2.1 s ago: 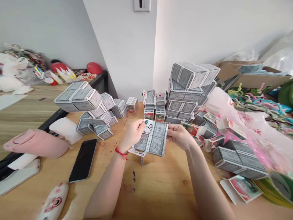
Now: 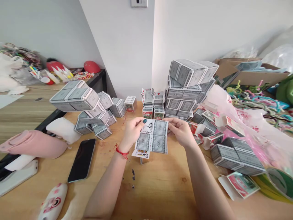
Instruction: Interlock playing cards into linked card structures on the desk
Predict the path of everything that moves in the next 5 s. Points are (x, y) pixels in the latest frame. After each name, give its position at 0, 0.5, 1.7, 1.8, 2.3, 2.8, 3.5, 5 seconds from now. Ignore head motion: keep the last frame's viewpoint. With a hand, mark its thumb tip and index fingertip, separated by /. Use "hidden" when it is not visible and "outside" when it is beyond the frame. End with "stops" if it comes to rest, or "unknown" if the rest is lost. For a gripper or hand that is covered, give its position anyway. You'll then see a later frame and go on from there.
interlocked playing card panel: (152, 137) (149, 134) (155, 134) (154, 134) (154, 133) (153, 132) (150, 129) (159, 139)
left hand: (146, 121)/(149, 122) (143, 119)/(144, 120) (148, 125)/(143, 132) (148, 125)/(144, 132) (147, 125)/(147, 129) (146, 123)/(146, 127) (144, 121)/(146, 123) (159, 133)/(162, 131)
right hand: (166, 123)/(162, 119) (164, 129)/(158, 123) (166, 125)/(163, 116) (167, 125)/(163, 115) (167, 123)/(162, 114) (170, 120)/(165, 114) (172, 126)/(174, 124) (162, 127)/(160, 129)

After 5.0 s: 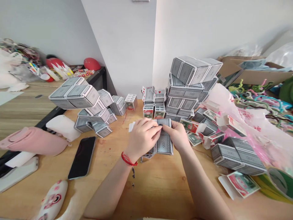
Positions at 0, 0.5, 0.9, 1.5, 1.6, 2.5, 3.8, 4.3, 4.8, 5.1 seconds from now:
interlocked playing card panel: (159, 138) (160, 140) (161, 140) (158, 138) (157, 136) (156, 135) (157, 139) (154, 145) (150, 140) (150, 140)
left hand: (159, 131)/(163, 130) (160, 132)/(163, 131) (161, 131)/(162, 132) (156, 128)/(158, 128) (151, 124)/(153, 122) (150, 122)/(151, 126) (152, 124)/(152, 131) (155, 130)/(160, 123) (153, 125)/(152, 130) (154, 128)/(152, 130)
right hand: (163, 126)/(161, 127) (162, 126)/(160, 127) (162, 127)/(162, 130) (161, 125)/(160, 126) (163, 124)/(160, 123) (163, 122)/(163, 116) (164, 127)/(163, 121) (158, 127)/(156, 125) (158, 125)/(153, 127) (153, 131)/(153, 124)

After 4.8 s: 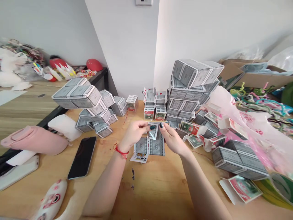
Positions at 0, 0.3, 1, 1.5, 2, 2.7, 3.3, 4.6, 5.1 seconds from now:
interlocked playing card panel: (150, 142) (151, 141) (152, 141) (153, 141) (151, 142) (158, 138) (158, 138) (141, 132) hidden
red and white printed card: hidden hidden hidden hidden hidden (144, 126) (143, 129) (163, 122) (163, 124)
left hand: (154, 126)/(152, 132) (155, 130)/(153, 132) (154, 133)/(151, 133) (154, 125)/(149, 135) (152, 126)/(152, 129) (142, 131)/(143, 121) (141, 126)/(145, 125) (143, 120)/(145, 121) unknown
right hand: (159, 127)/(153, 128) (154, 133)/(153, 125) (159, 125)/(158, 129) (159, 127)/(156, 124) (156, 130)/(153, 128) (165, 124)/(162, 123) (164, 125)/(160, 125) (167, 124)/(166, 113) (167, 126)/(165, 114)

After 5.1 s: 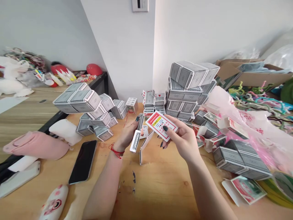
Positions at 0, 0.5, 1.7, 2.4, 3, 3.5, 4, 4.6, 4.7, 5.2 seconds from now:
interlocked playing card panel: hidden hidden (143, 138) (145, 139) (145, 138) (158, 165) (153, 152) stops
red and white printed card: (162, 126) (161, 127) (162, 131) (165, 131) (160, 129) (169, 142) (166, 138) stops
long strip of linked cards: (147, 141) (147, 141) (147, 141) (147, 141) (147, 141) (159, 132) (154, 129) stops
right hand: (166, 128)/(164, 116) (165, 129)/(162, 117) (166, 132)/(160, 124) (167, 131)/(162, 125) (161, 127)/(158, 122) (170, 138)/(169, 136) (169, 136)/(167, 133) (166, 135)/(166, 133) (165, 136)/(165, 133) (165, 136)/(167, 138)

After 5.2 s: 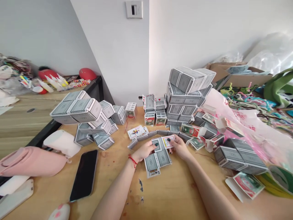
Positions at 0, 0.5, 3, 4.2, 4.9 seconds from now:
right hand: (169, 140)/(171, 142) (169, 143)/(171, 143) (165, 143)/(164, 148) (165, 146)/(161, 149) (162, 146)/(160, 151)

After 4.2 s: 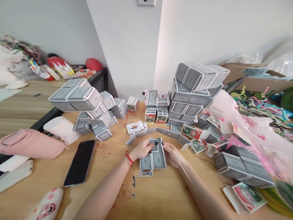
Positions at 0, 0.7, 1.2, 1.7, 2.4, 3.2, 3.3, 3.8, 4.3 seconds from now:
interlocked playing card panel: (152, 157) (152, 158) (153, 160) (155, 149) (163, 148) stops
left hand: (157, 143)/(160, 143) (158, 144)/(158, 145) (160, 151)/(160, 145) (153, 137)/(154, 134) (137, 122)/(137, 124) (135, 133)/(135, 127) (135, 133)/(135, 128) (131, 129)/(131, 119) (135, 129)/(136, 122)
right hand: (162, 144)/(158, 147) (159, 144)/(157, 149) (160, 143)/(161, 152) (167, 139)/(159, 143) (167, 141)/(166, 139) (167, 142)/(165, 139) (168, 142)/(165, 139) (169, 142)/(167, 138) (169, 142)/(168, 138)

